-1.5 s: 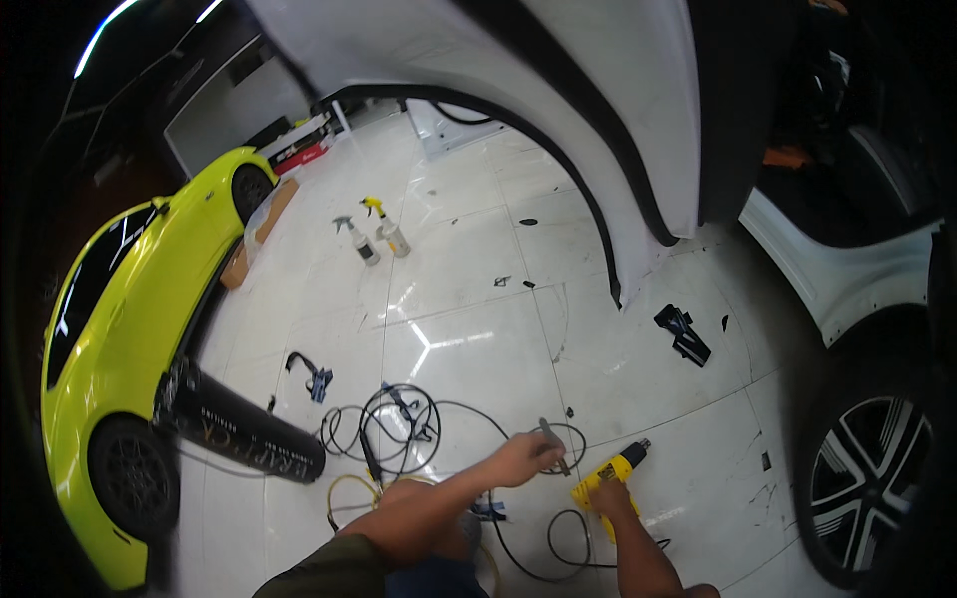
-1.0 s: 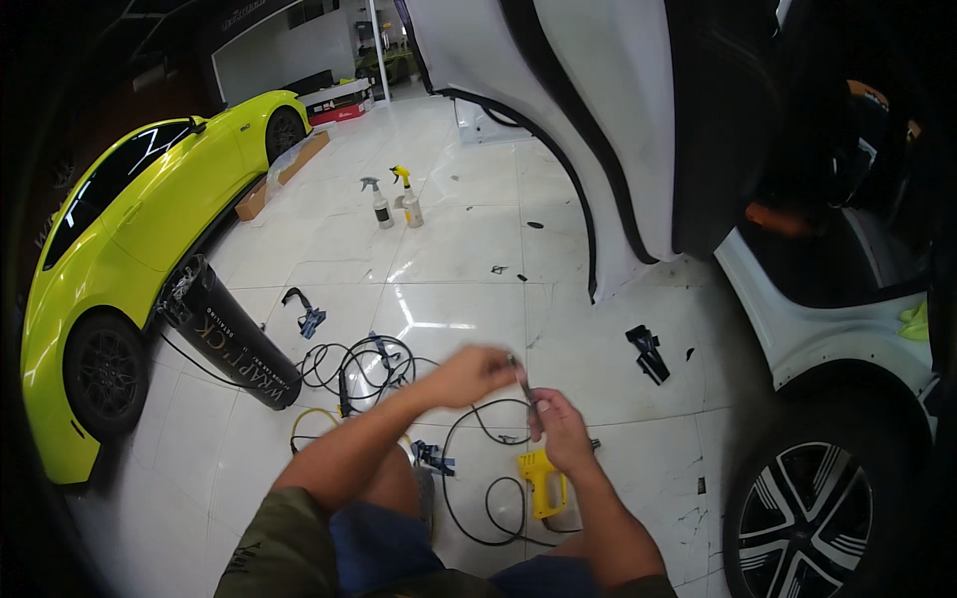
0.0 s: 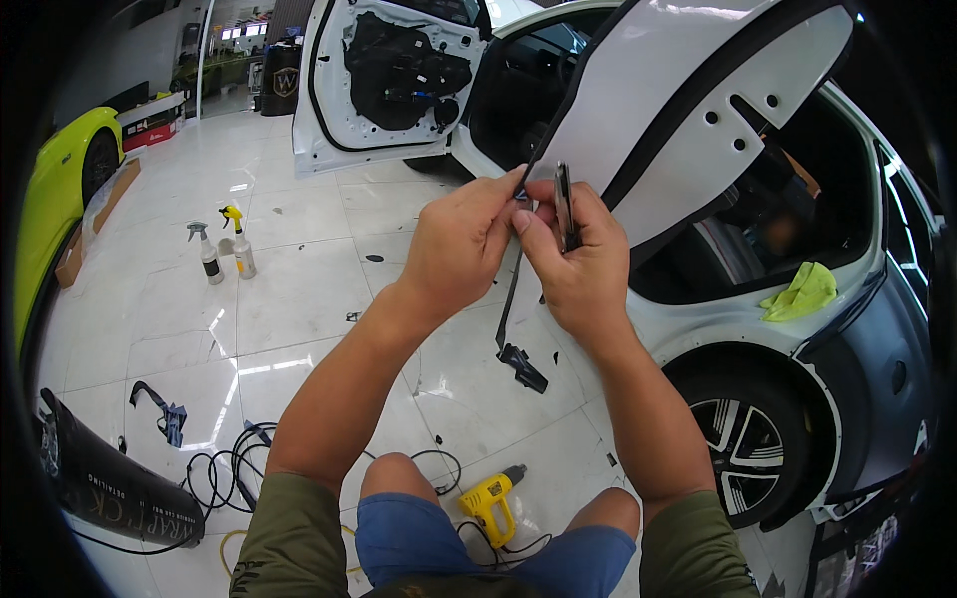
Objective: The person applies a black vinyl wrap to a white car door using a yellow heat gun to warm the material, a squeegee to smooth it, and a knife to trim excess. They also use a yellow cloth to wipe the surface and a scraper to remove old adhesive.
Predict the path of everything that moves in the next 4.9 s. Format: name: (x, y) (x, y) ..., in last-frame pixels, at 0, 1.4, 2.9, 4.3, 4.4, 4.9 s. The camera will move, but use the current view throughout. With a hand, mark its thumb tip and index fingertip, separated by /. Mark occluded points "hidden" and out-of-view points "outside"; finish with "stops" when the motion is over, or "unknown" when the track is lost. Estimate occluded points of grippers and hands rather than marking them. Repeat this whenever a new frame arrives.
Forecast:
slim metal utility knife: (565, 208) (609, 159) (647, 204) (576, 353) (566, 369) (562, 406)
white car door with black vinyl wrap: (658, 135) (664, 129) (650, 150) (584, 213) (577, 216) (544, 245)
left hand: (510, 206)/(522, 179) (518, 205)/(529, 170) (505, 214)/(509, 196) (503, 207)/(498, 211) (501, 213)/(495, 220) (498, 274)/(488, 285)
right hand: (525, 217)/(532, 198) (544, 187)/(542, 193) (668, 239)/(660, 206) (577, 363)/(575, 356) (568, 381)/(566, 376) (563, 418)/(561, 414)

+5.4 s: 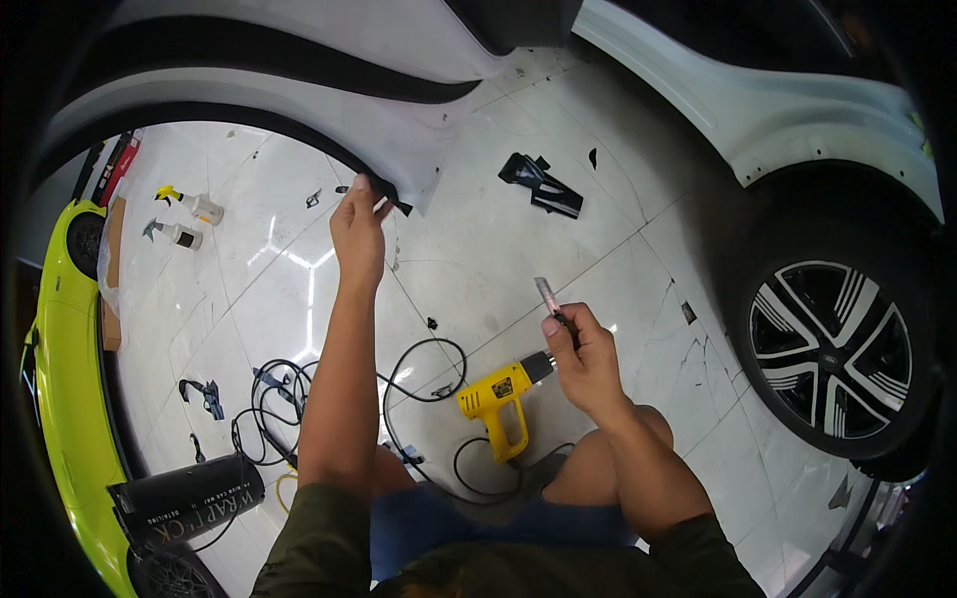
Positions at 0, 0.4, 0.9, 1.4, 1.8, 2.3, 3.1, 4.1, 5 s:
yellow heat gun: (498, 392) (498, 392) (498, 392) (498, 392) (503, 392) (452, 380) (565, 198) (574, 199) (443, 359)
slim metal utility knife: (553, 305) (525, 301) (602, 336) (583, 365) stops
white car door with black vinyl wrap: (329, 67) (349, 85) (353, 90) outside stops
left hand: (360, 177)/(386, 178) (405, 205)/(395, 203) (381, 209)/(386, 220) (411, 227)/(424, 223) (409, 213)/(422, 211) (352, 224)/(361, 222) (433, 208)/(427, 211) (381, 229)/(388, 222) (280, 241)/(286, 234)
right hand: (548, 324)/(550, 323) (532, 320)/(530, 319) (604, 344)/(607, 345) (557, 423)/(560, 414) (494, 425)/(512, 414) (482, 425)/(495, 418) (675, 364)/(616, 287) (699, 288)/(621, 252) (511, 462)/(527, 404)

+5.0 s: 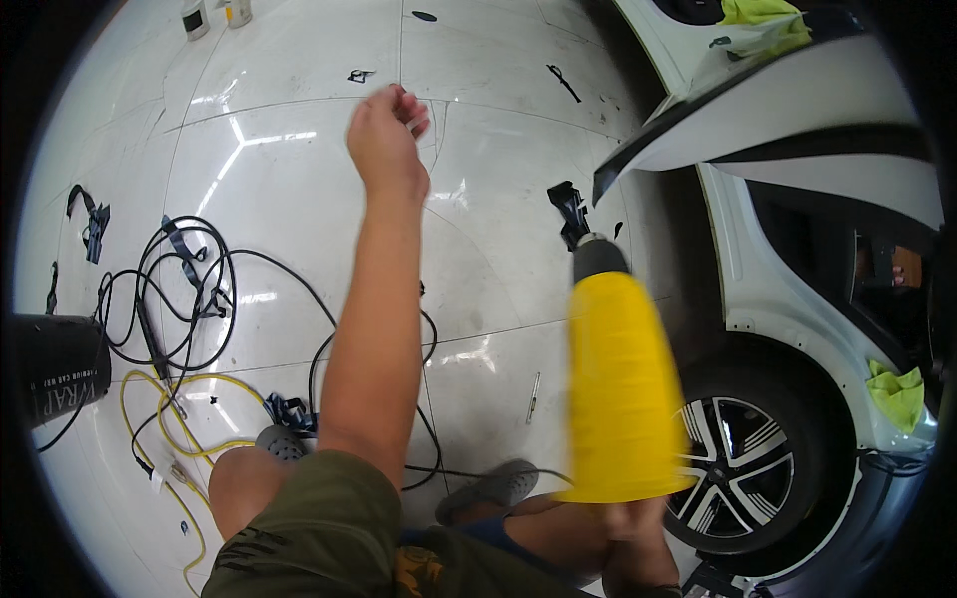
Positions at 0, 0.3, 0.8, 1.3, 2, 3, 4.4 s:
yellow heat gun: (621, 374) (447, 327) (453, 282) (411, 269) (378, 286) stops
left hand: (386, 89)/(398, 88) (210, 11)/outside (228, 11)/(245, 3) (345, 11)/(366, 9) (540, 156)/(557, 158) (590, 178)/(597, 174) (591, 171)/(595, 167)
right hand: (594, 485)/(617, 432) (452, 428)/(469, 379) (450, 377)/(469, 330) (396, 341)/(412, 307) (606, 191)/(613, 190) (606, 171)/(604, 175) (610, 171)/(608, 168)

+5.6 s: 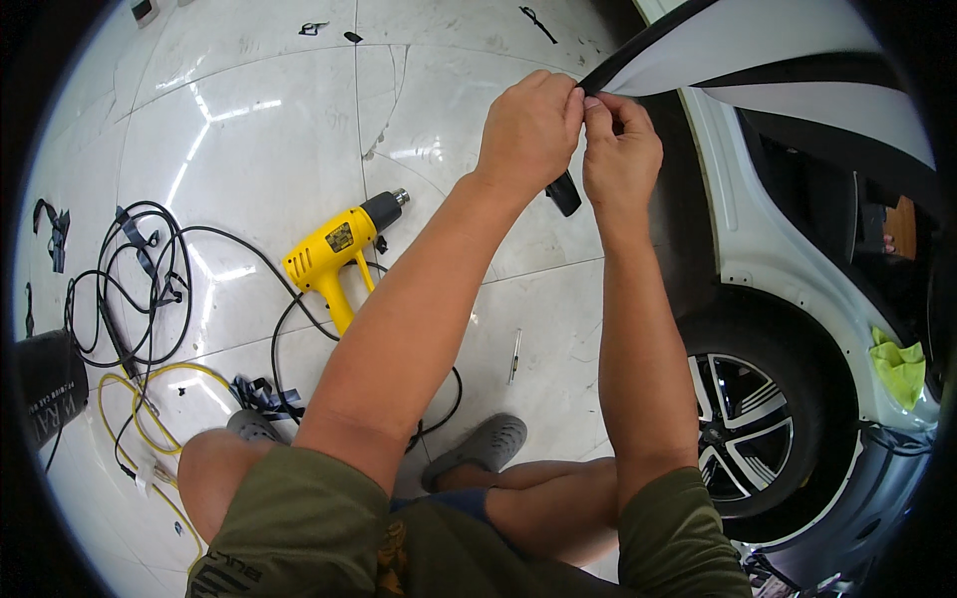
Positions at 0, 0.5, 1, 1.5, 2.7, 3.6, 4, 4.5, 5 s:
white car door with black vinyl wrap: (778, 60) (733, 63) (780, 56) (793, 56) (771, 53) (631, 45) (603, 22) (606, 32) (800, 44)
left hand: (580, 95)/(573, 92) (558, 103)/(566, 99) (573, 125)/(580, 115) (585, 119)/(584, 122) (572, 104)/(570, 99) (551, 94)/(553, 95) (569, 111)/(552, 109) (561, 119)/(546, 119) (588, 157)/(581, 128)
right hand: (592, 100)/(597, 100) (577, 112)/(576, 117) (599, 117)/(595, 117) (606, 116)/(606, 116) (587, 101)/(589, 110) (631, 110)/(636, 103) (592, 124)/(591, 119) (603, 121)/(597, 121) unknown

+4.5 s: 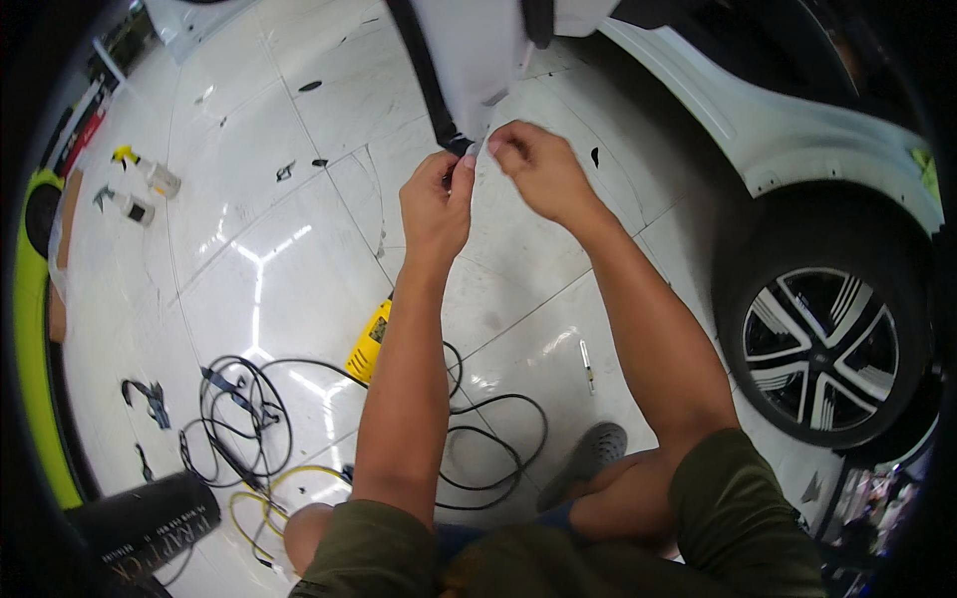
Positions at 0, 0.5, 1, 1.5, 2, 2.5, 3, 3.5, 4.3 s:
white car door with black vinyl wrap: (478, 45) outside outside outside outside outside outside outside hidden
left hand: (468, 158)/(463, 163) (509, 176)/(491, 153) (507, 182)/(488, 152) (527, 179)/(503, 139) (514, 176)/(483, 139) (515, 176)/(497, 142) (523, 178)/(513, 144) (507, 175)/(499, 142) outside

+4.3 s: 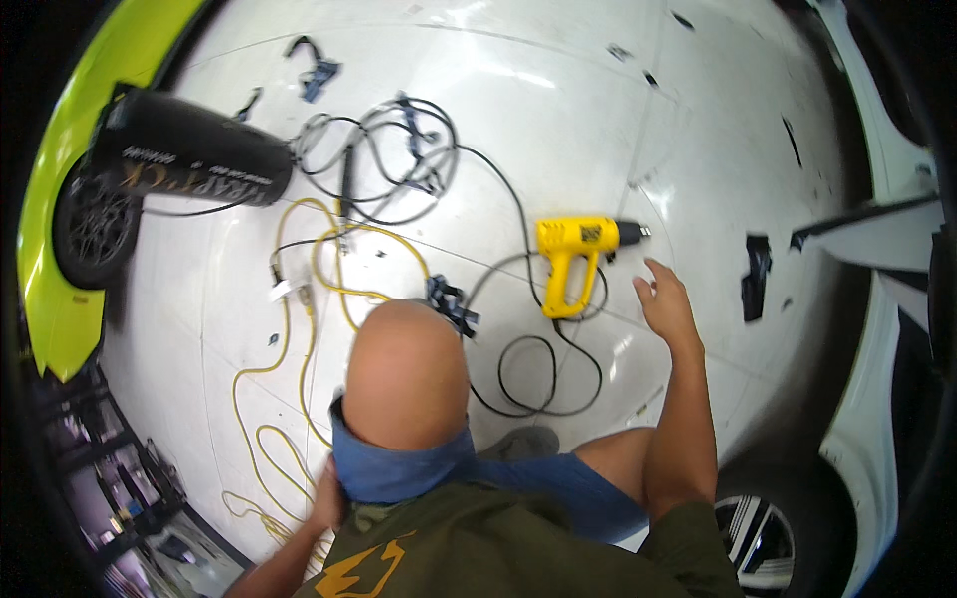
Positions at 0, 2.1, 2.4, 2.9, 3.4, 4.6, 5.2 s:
yellow squeegee: hidden hidden hidden (746, 249) (737, 220) (787, 258) (787, 258)
left hand: (317, 432)/(328, 412) (674, 279)/(667, 236) (745, 412)/(747, 367) (745, 228)/(721, 225) (746, 226)/(740, 231) (793, 250)/(788, 265) (792, 251)/(778, 266)
right hand: (637, 281)/(646, 262) (831, 533)/(829, 534) (819, 486)/(819, 474) unknown

